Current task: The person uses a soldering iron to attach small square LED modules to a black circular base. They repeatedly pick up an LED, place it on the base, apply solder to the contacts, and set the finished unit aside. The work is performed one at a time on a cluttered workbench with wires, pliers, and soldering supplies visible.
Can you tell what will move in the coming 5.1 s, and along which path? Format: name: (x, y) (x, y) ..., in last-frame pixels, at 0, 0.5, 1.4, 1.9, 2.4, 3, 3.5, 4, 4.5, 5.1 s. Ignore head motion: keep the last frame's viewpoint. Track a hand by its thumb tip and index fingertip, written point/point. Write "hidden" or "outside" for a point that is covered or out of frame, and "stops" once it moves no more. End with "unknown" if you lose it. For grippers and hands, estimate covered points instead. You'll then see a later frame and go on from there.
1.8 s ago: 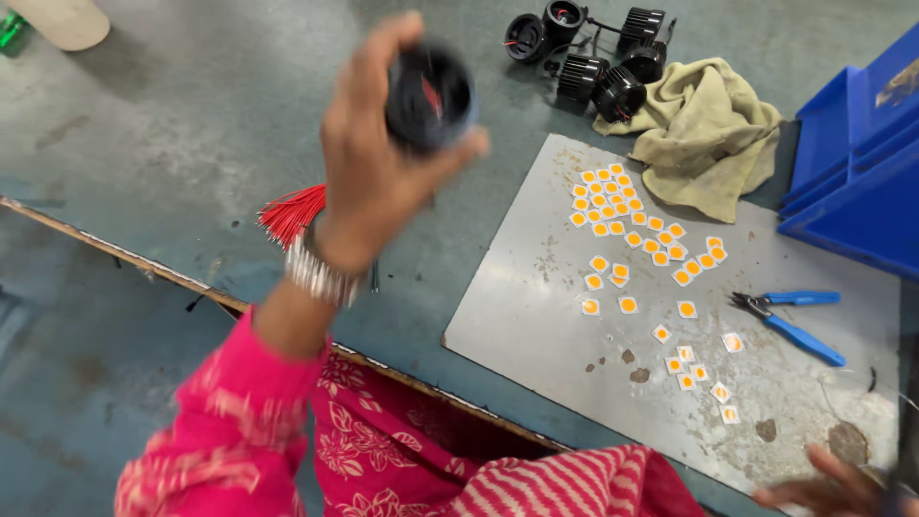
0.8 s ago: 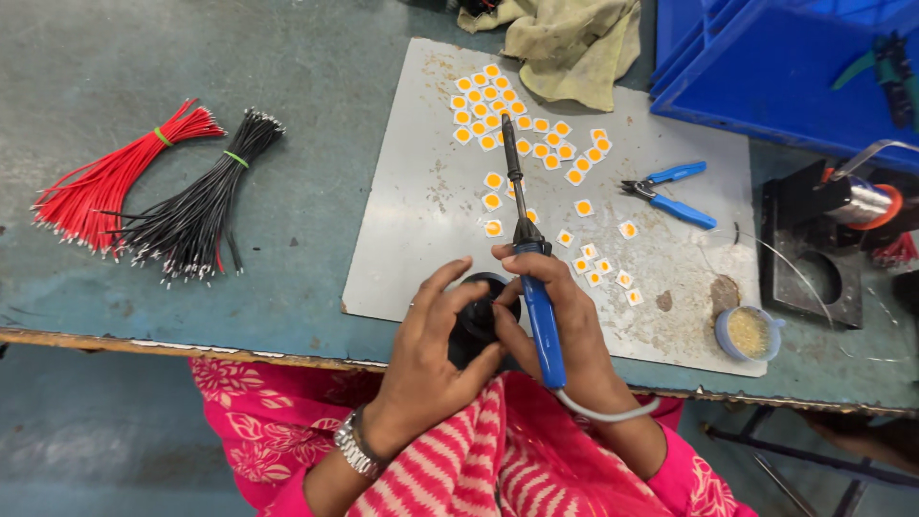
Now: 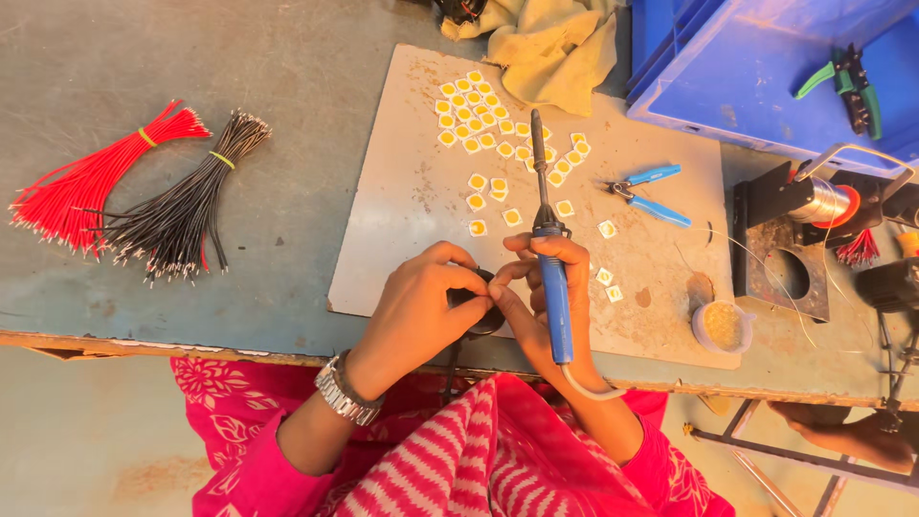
black circular lamp base: (477, 302) (473, 300) (466, 318) (502, 315) (522, 329) (522, 327) (521, 327) (509, 328) (519, 327) (516, 325)
blue-handled soldering iron: (549, 238) (535, 240) (774, 346) (729, 300) (650, 286) (634, 301) (634, 305) (804, 320) (685, 282) (662, 272)
small round flux cup: (721, 326) (721, 326) (708, 331) (635, 320) (580, 320) (572, 328) (574, 334) (707, 316) (714, 320) (714, 320)
left hand: (484, 299)/(482, 289) (479, 294)/(475, 289) (474, 311)/(474, 306) (507, 316)/(509, 306) (527, 338)/(526, 327) (532, 342)/(528, 324) (530, 340)/(527, 325) (516, 329)/(512, 319) (518, 328)/(511, 334) (519, 328)/(515, 320)
right hand: (489, 296)/(532, 248) (495, 291)/(519, 255) (663, 355)/(756, 346) (606, 358)/(712, 310) (561, 359)/(627, 310) (563, 371)/(602, 330) (562, 376)/(602, 336) (674, 334)/(774, 314) (618, 311)/(668, 290) (609, 310)/(647, 280)

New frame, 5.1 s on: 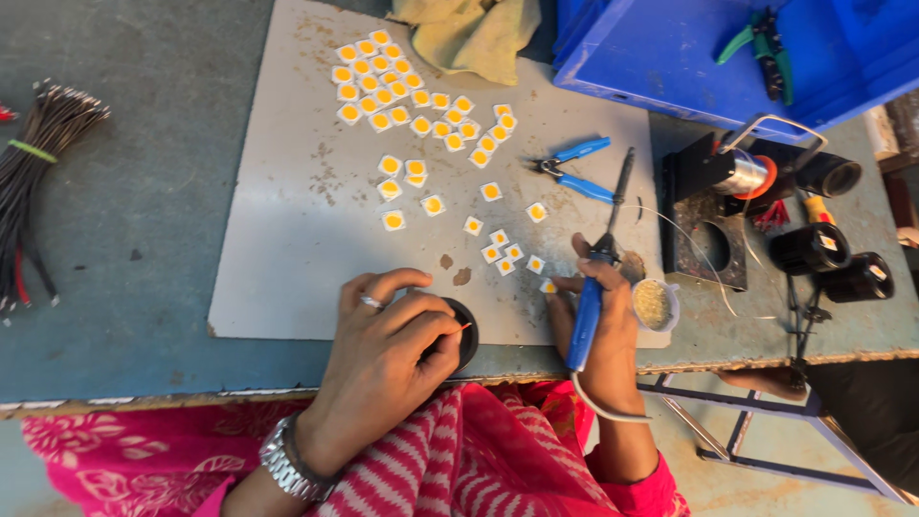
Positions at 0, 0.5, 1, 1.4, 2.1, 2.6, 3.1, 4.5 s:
black circular lamp base: (451, 335) (455, 332) (456, 333) (457, 347) (461, 351) (459, 349) (455, 348) (431, 349)
blue-handled soldering iron: (602, 258) (583, 258) (537, 261) (544, 270) (553, 279) (552, 289) (554, 291) (788, 407)
small square white and yellow LED module: (549, 286) (509, 311) (478, 317) (475, 323) (477, 326) (479, 324) (478, 324) (461, 331)
left hand: (455, 337)/(450, 330) (461, 339)/(456, 332) (463, 341)/(452, 336) (458, 340)/(452, 342) (460, 341)/(451, 341) (460, 343)/(449, 344) (460, 344)/(461, 340) (437, 345)/(436, 345)
right hand: (551, 300)/(587, 268) (525, 316)/(576, 259) (490, 316)/(532, 250) (484, 320)/(537, 256) (486, 326)/(552, 275) (481, 340)/(546, 296) (481, 338)/(547, 299) (806, 397)/(797, 386)

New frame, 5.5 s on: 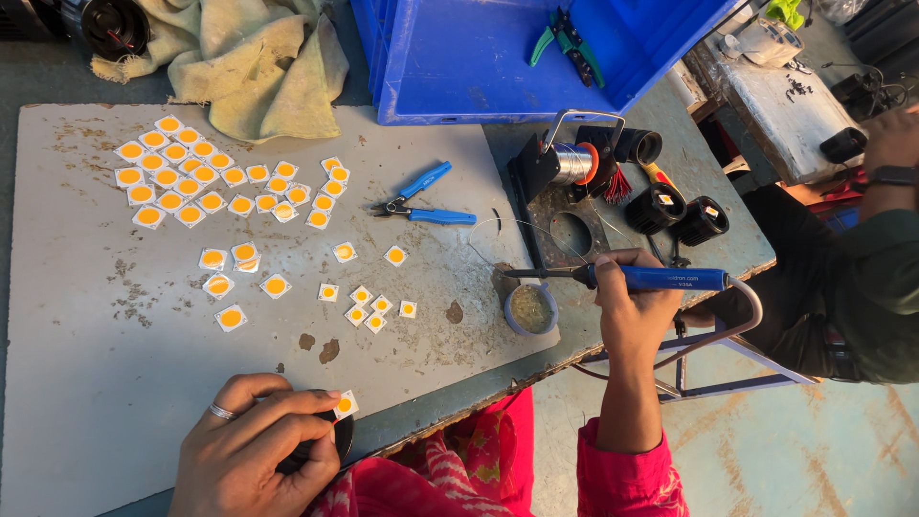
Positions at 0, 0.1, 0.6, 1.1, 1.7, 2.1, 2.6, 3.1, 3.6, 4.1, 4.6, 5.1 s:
black circular lamp base: (314, 437) (314, 435) (315, 437) (323, 435) (343, 423) (345, 421) (345, 420) stops
blue-handled soldering iron: (610, 276) (610, 274) (650, 271) (644, 302) (618, 303) (568, 356) (525, 391) (508, 399) (504, 398) (502, 409) stops
small square white and yellow LED module: (345, 405) (344, 404) (346, 403) (349, 401) (352, 392) (353, 390) stops
left hand: (324, 433)/(320, 430) (324, 432)/(319, 430) (323, 430)/(317, 432) (327, 423)/(316, 431) (336, 412)/(327, 419) (337, 414)/(328, 415) (334, 411)/(334, 412) (335, 413)/(332, 413) stops
right hand: (606, 260)/(600, 261) (604, 258)/(598, 259) (661, 257)/(647, 260) (667, 284)/(657, 301) (642, 294)/(630, 301) (591, 348)/(583, 342) (525, 386)/(530, 361) (498, 393)/(503, 374) (488, 393)/(494, 375) (488, 404)/(491, 387) (492, 401)/(493, 383) (479, 407)/(483, 385)

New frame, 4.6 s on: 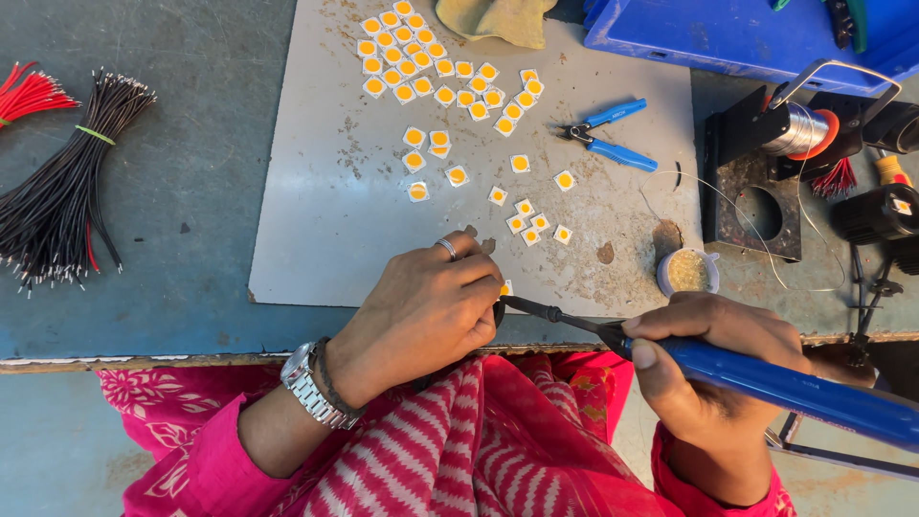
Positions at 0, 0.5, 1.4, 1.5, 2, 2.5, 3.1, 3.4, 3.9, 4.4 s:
black circular lamp base: (491, 313) (491, 315) (492, 313) (491, 314) (492, 314) (492, 314) (493, 313) (491, 313) (489, 310) (466, 303)
blue-handled soldering iron: (655, 346) (651, 345) (651, 341) (654, 337) (647, 339) (658, 336) (657, 337) (651, 338) (717, 273) (580, 255)
right hand: (642, 338)/(648, 322) (631, 337)/(639, 321) (631, 329)/(640, 318) (637, 327)/(646, 317) (627, 326)/(633, 317) (642, 325)/(648, 315) (639, 325)/(646, 315) (636, 325)/(642, 315) (681, 305)/(704, 274) (500, 320)/(567, 265)

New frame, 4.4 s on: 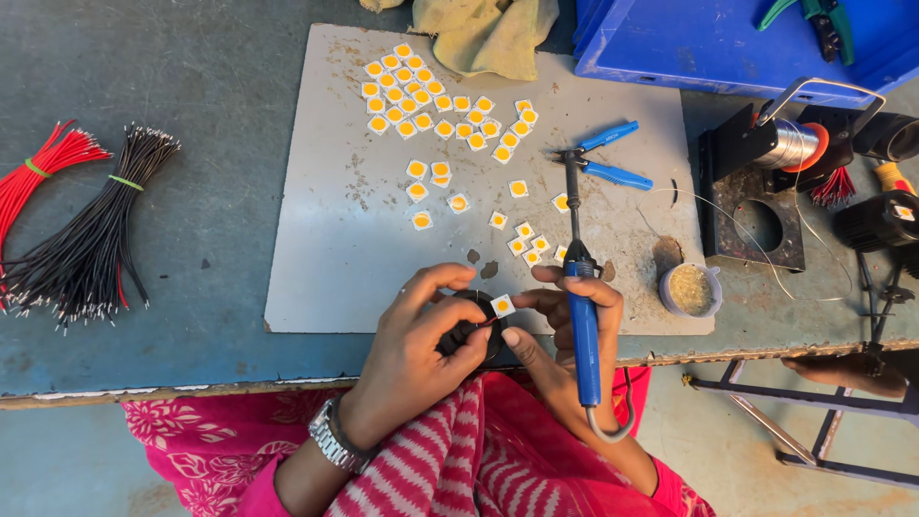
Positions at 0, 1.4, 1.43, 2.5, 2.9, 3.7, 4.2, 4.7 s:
black circular lamp base: (472, 325) (465, 325) (466, 324) (461, 320) (433, 310) (453, 314) stops
blue-handled soldering iron: (580, 273) (558, 265) (559, 265) (568, 276) (511, 260) (494, 288) (474, 267) (472, 262)
small square white and yellow LED module: (503, 306) (493, 298) (494, 298) (484, 314) (467, 304) (468, 321) (464, 334) (462, 338)
left hand: (483, 335)/(475, 316) (471, 311)/(469, 292) (469, 313)/(468, 291) (493, 341)/(454, 255) (441, 349)/(418, 263) (483, 329)/(437, 274) (482, 331)/(442, 272) (483, 337)/(441, 281)
right hand: (507, 339)/(567, 283) (498, 316)/(545, 276) (498, 317)/(544, 276) (493, 329)/(553, 298) (479, 314)/(502, 277) (482, 336)/(492, 309) (475, 326)/(472, 285) (477, 342)/(468, 293)

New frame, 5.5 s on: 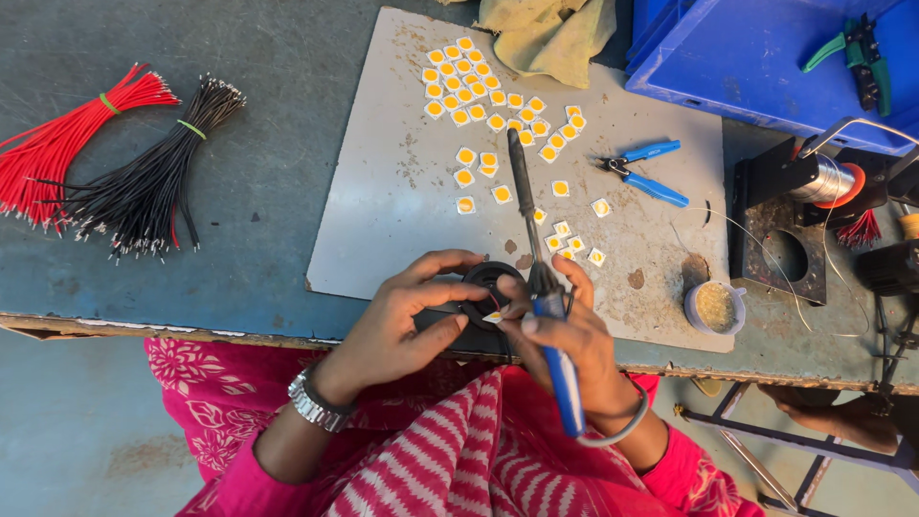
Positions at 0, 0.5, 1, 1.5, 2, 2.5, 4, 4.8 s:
black circular lamp base: (488, 297) (486, 306) (486, 309) (499, 312) stops
blue-handled soldering iron: (546, 287) (556, 301) (569, 288) (530, 267) (535, 268) (538, 262) (542, 255) (542, 250)
small square white and yellow LED module: (494, 317) (488, 334) (499, 317) (509, 304) (511, 311) (511, 311) (506, 302) (507, 302)
left hand: (464, 324)/(484, 296) (468, 338)/(483, 306) (475, 341)/(486, 303) (472, 323)/(490, 308) (481, 340)/(496, 324) (492, 331)/(504, 322) (488, 319)/(486, 313) (492, 319)/(484, 309)
right hand: (502, 329)/(533, 322) (501, 349)/(546, 331) (510, 333)/(556, 318) (528, 331)/(524, 305) (526, 326)/(529, 299) (520, 322)/(526, 285) (517, 313)/(528, 269) (518, 315)/(530, 267)

